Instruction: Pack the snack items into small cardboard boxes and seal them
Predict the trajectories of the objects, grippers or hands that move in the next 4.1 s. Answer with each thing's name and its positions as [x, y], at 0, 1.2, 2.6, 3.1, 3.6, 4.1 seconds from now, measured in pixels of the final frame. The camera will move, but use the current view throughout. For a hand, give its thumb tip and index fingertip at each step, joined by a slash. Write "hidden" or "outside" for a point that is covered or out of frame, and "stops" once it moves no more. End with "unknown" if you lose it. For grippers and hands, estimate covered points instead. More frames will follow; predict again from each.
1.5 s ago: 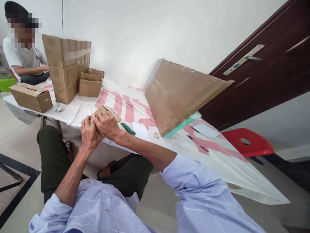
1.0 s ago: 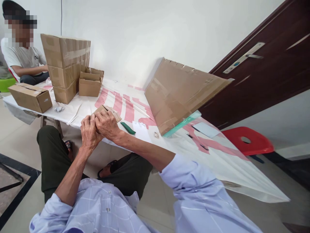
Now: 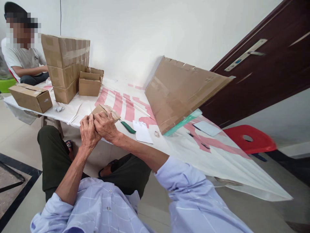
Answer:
small taped cardboard box: [106, 115] [105, 115] [102, 120] stops
left hand: [98, 129]/[92, 114] [100, 130]/[92, 114] [101, 131]/[95, 115] [103, 132]/[96, 115] stops

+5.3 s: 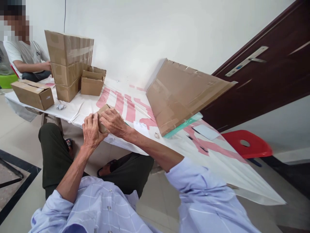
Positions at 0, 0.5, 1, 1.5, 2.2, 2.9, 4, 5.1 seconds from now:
small sticker label: hidden [102, 123] [102, 124] [99, 133] [101, 132] [101, 132] [104, 133] [138, 119]
left hand: [103, 131]/[98, 113] [103, 129]/[95, 112] [92, 130]/[85, 118] [101, 133]/[98, 129] [103, 133]/[101, 132] [103, 133]/[101, 134] [105, 135]/[103, 136] [81, 123]/[69, 114]
right hand: [100, 120]/[99, 122] [101, 120]/[100, 125] [102, 122]/[103, 125] [100, 128]/[100, 132] [101, 129]/[101, 132] [100, 129]/[101, 132] [105, 131]/[104, 135] [137, 119]/[138, 121]

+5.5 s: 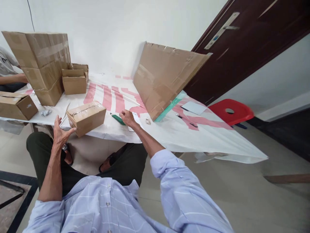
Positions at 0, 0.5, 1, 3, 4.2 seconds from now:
small taped cardboard box: [87, 118] [87, 117] [86, 116] [88, 104] [91, 103]
small sticker label: [121, 115] [120, 115] hidden [126, 114] [136, 110]
left hand: [77, 129]/[58, 114] [86, 131]/[67, 112] [82, 128]/[64, 109] [80, 124]/[69, 103] [84, 120]/[73, 105]

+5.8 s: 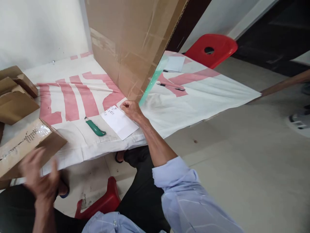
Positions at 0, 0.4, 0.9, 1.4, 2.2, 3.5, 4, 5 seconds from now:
small taped cardboard box: [27, 149] [27, 149] [27, 149] [27, 149] [27, 149] [27, 149] [34, 154] [47, 166]
small sticker label: [120, 107] [116, 109] [109, 116] [108, 117] [108, 117] hidden hidden hidden
left hand: [60, 160]/[49, 147] [121, 142]/[119, 132] [117, 147]/[117, 140] [117, 148]/[117, 140] [118, 148]/[116, 140] [113, 150]/[113, 143] [28, 168]/outside [46, 188]/[10, 173]
right hand: [120, 107]/[121, 110] [116, 110]/[116, 112] [109, 116]/[109, 118] [109, 117]/[108, 119] [108, 116]/[107, 119] [108, 112]/[108, 115] [103, 118]/[107, 121] [97, 144]/[96, 136]

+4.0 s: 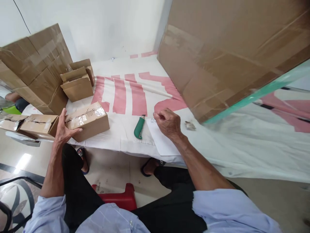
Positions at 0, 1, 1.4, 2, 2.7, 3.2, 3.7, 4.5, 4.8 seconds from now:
small taped cardboard box: [87, 122] [94, 134] [97, 136] [94, 142] [91, 144] stops
green utility knife: [139, 127] [140, 128] [135, 132] [139, 130] [140, 130] [140, 127] [141, 128] [111, 135] [109, 139]
left hand: [82, 130]/[64, 108] [89, 149]/[70, 128] [95, 154]/[76, 136] [96, 159]/[74, 138] [97, 158]/[70, 139] [91, 161]/[74, 142] [89, 161]/[74, 146] [89, 161]/[80, 145] [89, 162]/[80, 145]
right hand: [155, 114]/[159, 119] [137, 138]/[137, 131] [129, 133]/[129, 127] [137, 138]/[139, 131] [133, 135]/[136, 133] [139, 136]/[142, 129] [140, 135]/[141, 132] [112, 142]/[118, 140] [106, 146]/[112, 145]

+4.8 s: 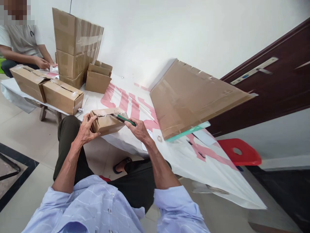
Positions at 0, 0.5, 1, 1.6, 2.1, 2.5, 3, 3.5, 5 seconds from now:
small taped cardboard box: [108, 121] [109, 122] [109, 122] [110, 122] [113, 122] [116, 122] [113, 123] [114, 120] [116, 119]
green utility knife: [125, 120] [122, 117] [117, 115] [129, 114] [137, 114] [144, 115] [161, 114] [132, 129] hidden
left hand: [99, 134]/[98, 117] [99, 134]/[99, 116] [99, 134]/[99, 116] [97, 135]/[97, 117] [99, 134]/[101, 116] [101, 133]/[104, 116] [100, 132]/[100, 114] [102, 129]/[99, 105] [105, 117]/[102, 103]
right hand: [125, 122]/[125, 125] [121, 119]/[121, 120] [117, 115]/[119, 116] [129, 114]/[134, 113] [138, 115]/[140, 115] [144, 115]/[147, 116] [160, 113]/[161, 117] [137, 123]/[133, 120] [129, 126]/[130, 132]

